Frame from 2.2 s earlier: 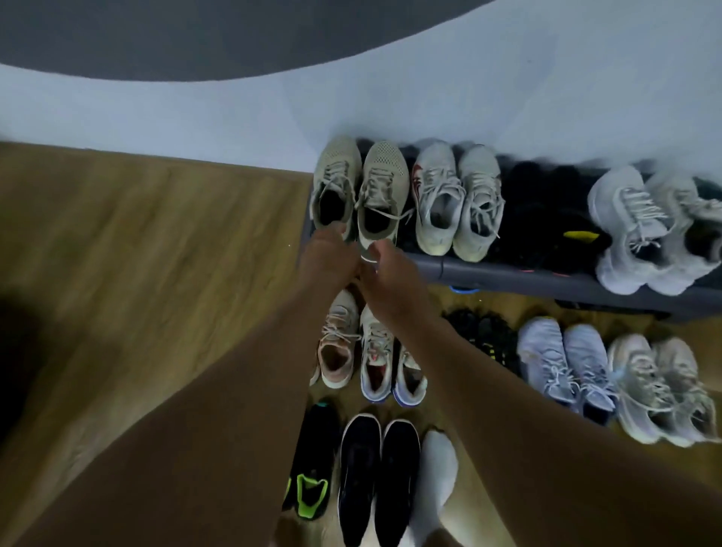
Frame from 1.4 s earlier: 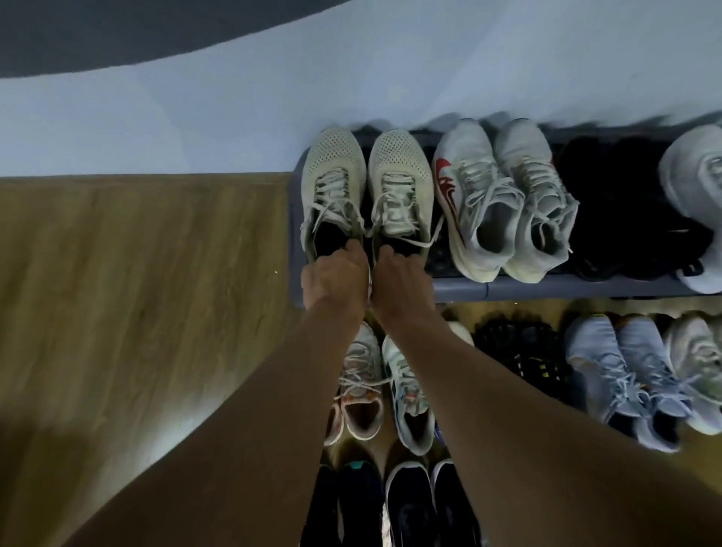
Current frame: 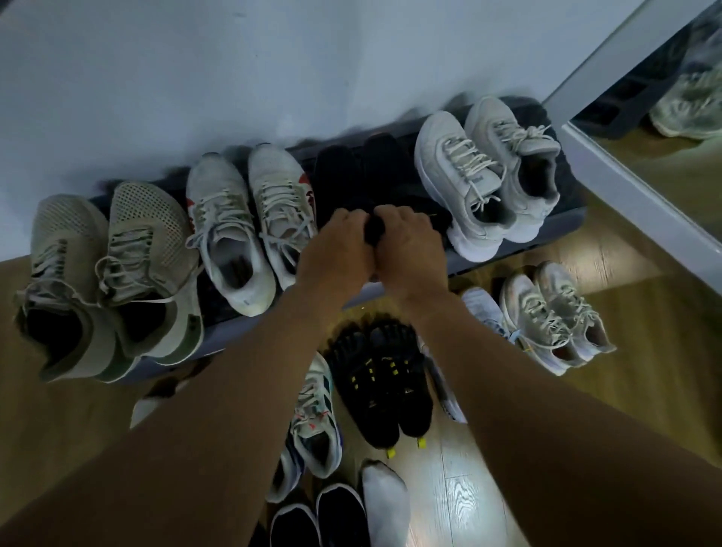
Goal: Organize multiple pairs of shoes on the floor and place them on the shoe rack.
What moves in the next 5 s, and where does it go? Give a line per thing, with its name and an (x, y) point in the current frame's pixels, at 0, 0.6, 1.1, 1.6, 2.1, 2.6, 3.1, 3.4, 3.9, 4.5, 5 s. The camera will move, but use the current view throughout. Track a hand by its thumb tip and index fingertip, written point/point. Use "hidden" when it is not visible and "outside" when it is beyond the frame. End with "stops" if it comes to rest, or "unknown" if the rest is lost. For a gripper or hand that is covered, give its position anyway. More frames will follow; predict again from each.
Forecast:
black shoe: (342, 186) (346, 199) (346, 213) (346, 213) (346, 213) hidden hidden hidden hidden hidden hidden
black shoe with yellow insole mark: (393, 180) (402, 193) (398, 208) (398, 208) (398, 208) (398, 208) hidden hidden hidden hidden hidden
white chunky sneaker: (460, 185) (460, 185) (474, 174) (465, 174) (475, 174) (506, 220) hidden hidden hidden hidden hidden
white chunky sneaker: (514, 167) (514, 167) (532, 164) (515, 159) (528, 167) (553, 212) hidden hidden hidden hidden hidden
cream running shoe: (537, 324) (537, 324) (537, 324) (537, 324) (537, 324) (537, 324) (540, 317) (536, 317) (538, 338) stops
light blue trainer: (485, 312) (485, 312) (485, 312) (485, 312) (485, 312) (485, 312) (485, 312) (485, 312) (518, 362) (459, 356) (452, 357)
left hand: (371, 237)/(369, 225) (388, 261)/(383, 252) (542, 271)/(519, 240) (532, 227)/(515, 204) (500, 228)/(490, 220) (591, 335)/(572, 298) (586, 367)/(568, 337) (567, 363)/(555, 342) (520, 394)/(502, 385) (486, 420)/(473, 405) (409, 437)/(387, 416)
right hand: (382, 235)/(380, 213) (422, 259)/(408, 247) (546, 269)/(538, 247) (564, 215)/(546, 196) (558, 216)/(545, 212) (602, 325)/(592, 301) (614, 363)/(598, 349) (615, 359)/(601, 352) (560, 395)/(541, 382) (525, 415)/(507, 394) (438, 441)/(425, 423)

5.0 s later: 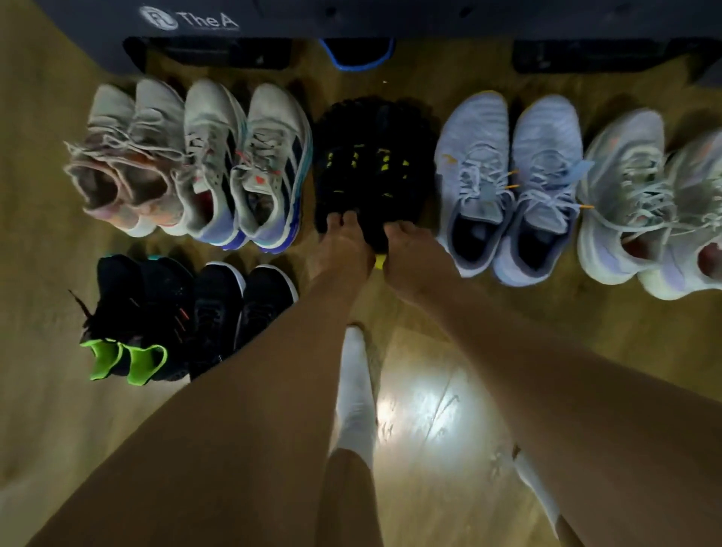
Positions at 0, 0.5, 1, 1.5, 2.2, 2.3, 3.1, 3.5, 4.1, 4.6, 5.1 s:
black toe shoe with yellow tab: (344, 169) (347, 178) (363, 184) stops
black toe shoe with yellow tab: (402, 169) (406, 180) (425, 184) stops
striped sneaker with purple heel: (212, 164) (212, 164) (222, 151) (240, 169) (239, 166) (238, 164) (251, 177) stops
striped sneaker with purple heel: (272, 167) (272, 167) (277, 152) (286, 157) (294, 153) (296, 153) (305, 170) stops
grey and peach sneaker: (104, 160) (104, 160) (104, 160) (104, 160) (104, 160) (104, 160) (98, 161) (95, 161) (105, 200) stops
grey and peach sneaker: (155, 156) (155, 156) (155, 156) (155, 156) (155, 156) (155, 156) (158, 150) (137, 165) (153, 200) stops
black sneaker with white sole: (265, 299) (265, 299) (265, 299) (265, 299) (265, 299) (265, 299) (265, 299) (265, 299) (265, 299) (265, 299) (270, 323)
left hand: (362, 241)/(349, 209) (356, 264)/(356, 238) (219, 225)/(204, 204) (239, 241)/(238, 234) (208, 238)/(214, 221) (208, 240)/(217, 223) unknown
right hand: (390, 249)/(387, 229) (357, 259)/(364, 226) (213, 236)/(218, 220) (219, 249)/(213, 218) (208, 252)/(212, 230) (211, 252)/(216, 236) (118, 230)/(121, 215) (96, 276)/(91, 251) (101, 387)/(120, 375) (112, 399)/(125, 369) (159, 406)/(179, 379)

